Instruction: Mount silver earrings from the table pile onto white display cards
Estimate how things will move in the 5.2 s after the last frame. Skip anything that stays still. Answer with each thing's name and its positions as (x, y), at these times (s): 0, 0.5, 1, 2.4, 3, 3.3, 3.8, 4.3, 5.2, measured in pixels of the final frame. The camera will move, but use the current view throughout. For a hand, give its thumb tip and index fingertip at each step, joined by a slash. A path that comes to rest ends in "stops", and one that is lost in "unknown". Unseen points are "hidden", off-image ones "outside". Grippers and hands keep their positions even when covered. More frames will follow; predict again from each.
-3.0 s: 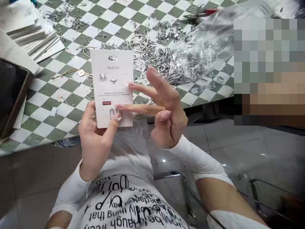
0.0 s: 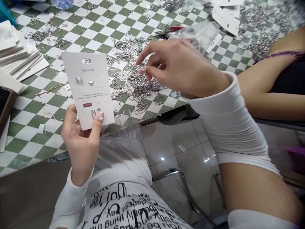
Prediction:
white earring display card: (89, 90) (86, 84) (85, 84) (92, 83) (98, 84) (106, 82) (103, 87) (102, 88) (98, 92)
round silver stud earring: hidden hidden hidden hidden hidden hidden (111, 116) (112, 111) (106, 106)
left hand: (104, 113)/(90, 107) (104, 111)/(91, 108) (104, 111)/(91, 107) (102, 113)/(97, 109) (107, 114)/(104, 117) (108, 115)/(108, 115) (115, 116)/(115, 120) (118, 113)/(117, 116) (117, 112)/(116, 115)
right hand: (144, 72)/(137, 67) (105, 112)/(122, 99) (101, 114)/(117, 100) (106, 110)/(111, 112) (105, 113)/(108, 108) (114, 117)/(116, 119) (110, 124)/(113, 117) (110, 119)/(116, 114) (103, 115)/(113, 107)

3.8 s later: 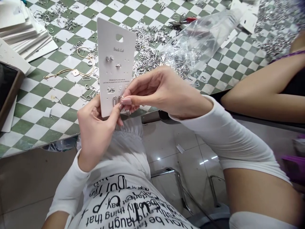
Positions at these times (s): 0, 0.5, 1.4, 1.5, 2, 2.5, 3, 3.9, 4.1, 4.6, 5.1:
white earring display card: (116, 67) (115, 69) (111, 73) (109, 73) (107, 70) (103, 73) (109, 75) (108, 71) (107, 73) (100, 61) (94, 75)
round silver stud earring: (122, 100) (123, 95) (118, 88) (117, 88) (116, 85) (115, 86) hidden hidden hidden (122, 83) hidden
left hand: (124, 102)/(124, 106) (127, 99)/(127, 102) (126, 98)/(125, 101) (127, 97)/(124, 101) (126, 93)/(126, 99) (127, 92)/(125, 98) (128, 95)/(128, 97) (126, 96)/(122, 90) (129, 97)/(122, 92) (119, 99)/(111, 94) (100, 111)/(104, 109)
right hand: (121, 107)/(123, 102) (121, 102)/(125, 99) (116, 95)/(123, 92) (116, 95)/(122, 94) (116, 86)/(122, 92) (114, 86)/(121, 91) (118, 93)/(122, 92) (130, 101)/(118, 95) (131, 103)/(120, 96) (124, 102)/(129, 83) (121, 109)/(117, 109)

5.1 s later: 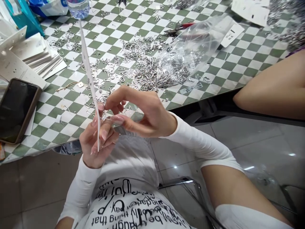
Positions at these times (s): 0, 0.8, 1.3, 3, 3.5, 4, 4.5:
white earring display card: (91, 89) (93, 88) (93, 133) (123, 93) (102, 75) (95, 67) (97, 62)
right hand: (113, 114)/(109, 115) (114, 120)/(120, 131) (118, 120)/(121, 122) (127, 88)/(134, 99) (131, 90)/(122, 96) (126, 94)/(126, 105) (119, 98)/(118, 98)

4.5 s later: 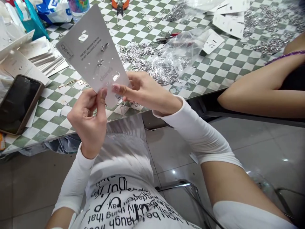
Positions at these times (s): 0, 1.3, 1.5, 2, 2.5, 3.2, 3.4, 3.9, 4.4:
white earring display card: (97, 59) (106, 81) (106, 79) (107, 81) (106, 92) (106, 97) (103, 98) (51, 112) (70, 95)
round silver stud earring: hidden hidden hidden hidden hidden hidden hidden (66, 117) (84, 101)
left hand: (108, 92)/(107, 101) (107, 94)/(111, 92) (108, 95)/(111, 92) (108, 96)/(112, 99) (114, 99)/(113, 99) (113, 104)/(114, 103) (110, 108)/(110, 110) (60, 116)/(59, 121) (78, 99)/(74, 100)
right hand: (114, 87)/(115, 93) (113, 90)/(107, 87) (113, 94)/(106, 91) (115, 89)/(111, 83) (117, 104)/(113, 92) (115, 105)/(113, 94) (112, 104)/(114, 93) (116, 82)/(117, 75) (108, 85)/(108, 85)

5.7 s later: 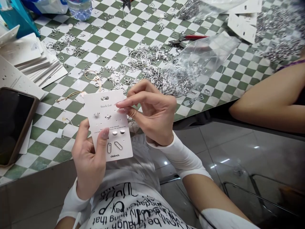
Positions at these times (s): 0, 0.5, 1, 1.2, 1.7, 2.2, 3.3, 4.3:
white earring display card: (109, 125) (110, 129) (130, 95) (96, 87) (101, 87) (115, 96) (120, 116) (115, 118)
left hand: (108, 130)/(103, 120) (105, 129)/(111, 139) (103, 132)/(100, 108) (124, 123)/(117, 115) (126, 116)/(122, 112) (118, 129)/(119, 135) (120, 131)/(120, 149) (118, 132)/(112, 158)
right hand: (119, 106)/(117, 107) (129, 112)/(115, 116) (134, 106)/(128, 107) (121, 114)/(119, 109) (130, 112)/(131, 110) (130, 122)/(127, 125) (173, 112)/(170, 108) (154, 122)/(158, 122)

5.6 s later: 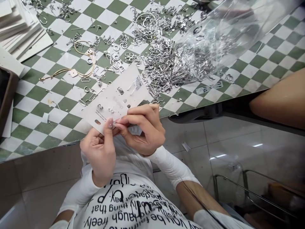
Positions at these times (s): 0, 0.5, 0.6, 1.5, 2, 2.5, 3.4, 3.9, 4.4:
white earring display card: (117, 99) (115, 100) (114, 100) (113, 98) (110, 97) (101, 95) (88, 92) (102, 88) (108, 75)
left hand: (111, 121)/(115, 128) (110, 120)/(115, 130) (109, 120)/(115, 129) (109, 120)/(113, 129) (110, 117)/(108, 144) (103, 118)/(106, 145) (96, 114)/(97, 147) (104, 111)/(106, 123) (105, 102)/(110, 106)
right hand: (116, 121)/(120, 122) (114, 122)/(118, 122) (115, 122)/(116, 123) (120, 124)/(118, 126) (158, 115)/(161, 115) (140, 110)/(138, 110) (177, 103)/(178, 104) (168, 99)/(177, 103) (144, 108)/(143, 107)

